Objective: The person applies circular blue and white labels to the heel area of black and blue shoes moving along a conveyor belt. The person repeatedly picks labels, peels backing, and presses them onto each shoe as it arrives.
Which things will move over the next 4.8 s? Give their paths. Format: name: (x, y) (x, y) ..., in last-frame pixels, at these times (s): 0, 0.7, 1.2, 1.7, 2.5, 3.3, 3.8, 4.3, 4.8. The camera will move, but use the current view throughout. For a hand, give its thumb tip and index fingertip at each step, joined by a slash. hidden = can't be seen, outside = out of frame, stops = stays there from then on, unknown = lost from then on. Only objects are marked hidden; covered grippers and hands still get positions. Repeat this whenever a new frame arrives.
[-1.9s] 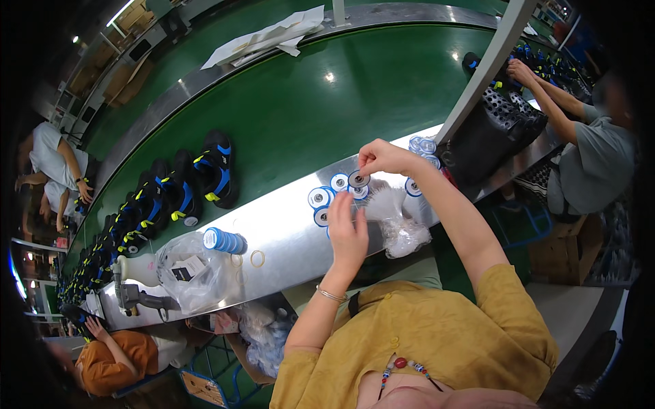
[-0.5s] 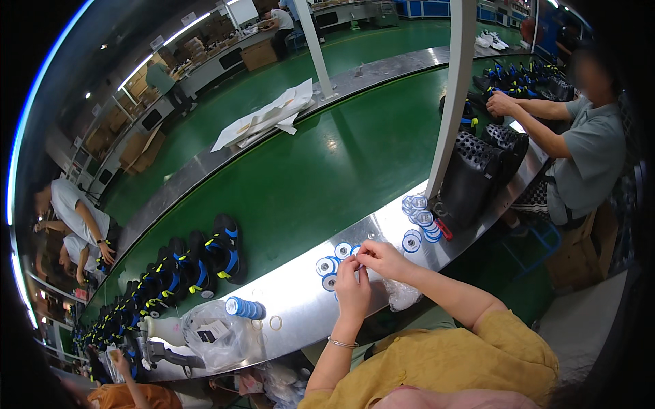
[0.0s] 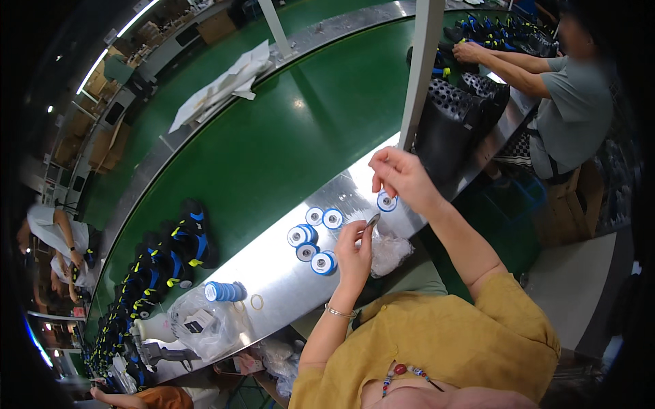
round blue and white tag: (374, 220) (390, 188) hidden hidden hidden hidden hidden hidden hidden
round blue and white tag: (333, 218) (333, 218) (333, 218) (333, 218) (338, 213) (338, 205) (329, 226) (328, 237) (343, 218)
left hand: (369, 229)/(365, 226) (370, 248)/(367, 239) (389, 245)/(374, 224) (389, 246)/(374, 225) (363, 245)/(354, 232) (340, 238)/(330, 229) (323, 228)/(328, 222) (328, 235)/(326, 229) (340, 234)/(337, 230)
right hand: (374, 163)/(370, 170) (364, 155)/(365, 154) (355, 206)/(355, 206) (334, 200)/(337, 191) (343, 223)/(344, 201) (337, 206)/(342, 205) (335, 215)/(328, 209) (325, 223)/(325, 223) (346, 193)/(346, 190)

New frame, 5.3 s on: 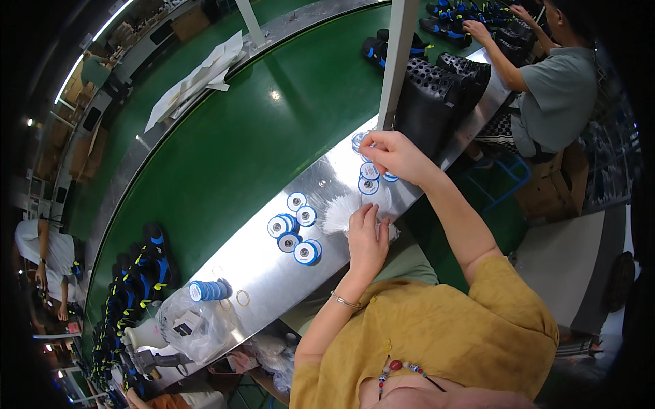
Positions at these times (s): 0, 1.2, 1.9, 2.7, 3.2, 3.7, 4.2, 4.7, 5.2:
round blue and white tag: (306, 216) (306, 216) (306, 216) (306, 216) (307, 215) (306, 207) (302, 207) (293, 212) (292, 223)
left hand: (383, 219)/(376, 208) (370, 234)/(361, 215) (373, 234)/(363, 216) (373, 233)/(361, 214) (363, 246)/(357, 234) (337, 241)/(332, 231) (301, 202)/(298, 198) (291, 208)/(293, 209) (299, 216)/(298, 212)
right hand: (363, 152)/(363, 156) (329, 208)/(329, 205) (362, 142)/(359, 136) (343, 157)/(343, 156) (310, 223)/(312, 201) (306, 201)/(312, 199) (299, 199)/(301, 200) (299, 204)/(304, 200) (298, 208)/(298, 204)

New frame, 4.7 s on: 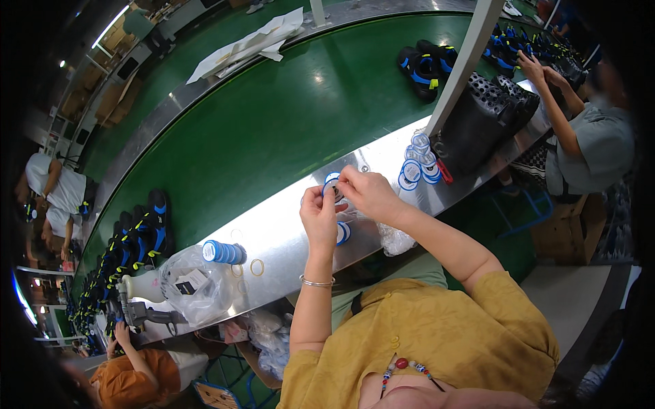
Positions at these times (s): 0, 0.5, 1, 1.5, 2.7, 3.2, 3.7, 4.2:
round blue and white tag: (334, 190) (330, 201) (371, 192) (398, 194) hidden hidden hidden hidden
left hand: (329, 187)/(331, 188) (336, 197)/(336, 193) (367, 193)/(363, 189) (399, 206)/(394, 193) (400, 229)/(394, 207) (401, 227)/(394, 205) (369, 210)/(363, 196) (340, 182)/(341, 181)
right hand: (340, 185)/(345, 182) (338, 188)/(337, 185) (385, 148)/(384, 152) (403, 138)/(402, 142) (352, 148)/(350, 150) (349, 185)/(353, 173) (352, 177)/(355, 173) (353, 173)/(358, 175)

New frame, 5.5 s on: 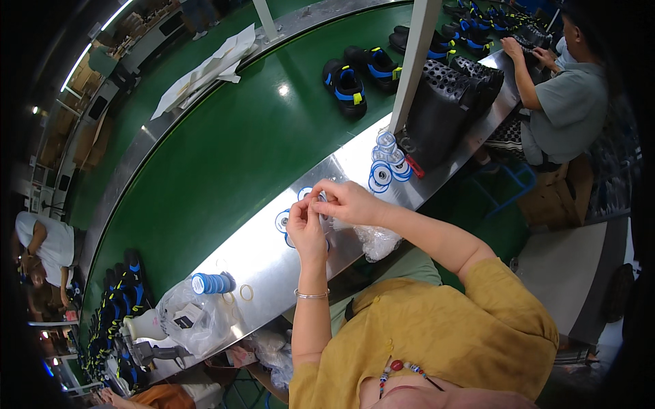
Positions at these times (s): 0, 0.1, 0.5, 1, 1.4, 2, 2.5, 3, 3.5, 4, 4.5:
round blue and white tag: (319, 206) (321, 210) (377, 179) hidden hidden hidden hidden hidden hidden hidden hidden
round blue and white tag: (306, 194) (306, 194) (306, 194) (306, 194) (306, 194) (306, 194) (301, 184) (316, 200) (319, 215) (323, 220) (334, 222)
left hand: (312, 200)/(314, 199) (307, 199)/(309, 198) (305, 197)/(307, 192) (359, 232)/(356, 226) (379, 234)/(368, 211) (380, 236)/(369, 212) (379, 236)/(367, 212) (322, 214)/(310, 203) (317, 213)/(321, 206) (315, 217)/(321, 212) (309, 216)/(311, 219)
right hand: (316, 205)/(318, 199) (324, 202)/(328, 198) (367, 174)/(374, 172) (350, 187)/(351, 179) (326, 205)/(327, 203) (308, 182)/(310, 174) (305, 187)/(301, 175) (319, 189)/(319, 190) (330, 203)/(320, 192) (325, 206)/(318, 201) (342, 218)/(340, 212)

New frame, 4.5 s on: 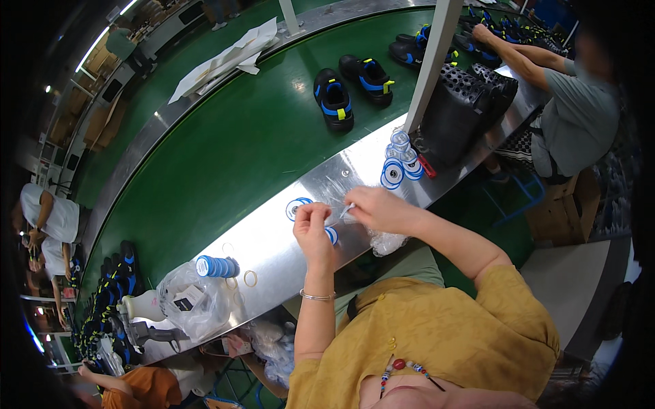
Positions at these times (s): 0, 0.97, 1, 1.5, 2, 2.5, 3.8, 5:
round blue and white tag: (345, 212) hidden hidden hidden (381, 180) stops
round blue and white tag: (321, 239) (321, 239) (321, 239) (321, 239) (321, 239) (322, 238) (320, 238) (334, 224)
left hand: (320, 206)/(321, 209) (358, 238)/(357, 236) (357, 239)/(356, 236) (330, 233)/(330, 228) (352, 230)/(361, 232) (317, 236)/(306, 241) (311, 234)/(315, 230) (338, 231)/(332, 229)
right hand: (352, 210)/(351, 204) (319, 159)/(316, 157) (317, 158)/(315, 157) (313, 167)/(316, 165) (354, 224)/(350, 218) (346, 214)/(339, 210) (322, 225)/(321, 222) (339, 201)/(340, 202)

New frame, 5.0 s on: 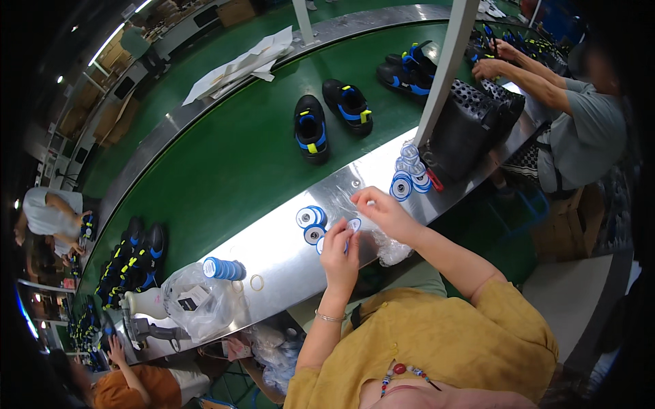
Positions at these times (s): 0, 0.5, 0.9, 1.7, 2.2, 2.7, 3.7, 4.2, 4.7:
round blue and white tag: (352, 226) (389, 202) hidden hidden (322, 175) (295, 168) (289, 173) (284, 177) (278, 179)
left hand: (356, 233)/(351, 231) (377, 207)/(373, 204) (295, 158)/(293, 157) (281, 158)/(284, 163) (278, 169)/(282, 172) (273, 164)/(275, 167) (279, 173)/(276, 159) (277, 173)/(273, 159) (273, 176)/(268, 164)
right hand: (358, 204)/(359, 206) (377, 147)/(378, 151) (323, 146)/(327, 145) (316, 162)/(315, 160) (315, 175)/(309, 175) (291, 156)/(295, 153) (280, 167)/(284, 166) (276, 175)/(280, 173) (273, 173)/(277, 172)

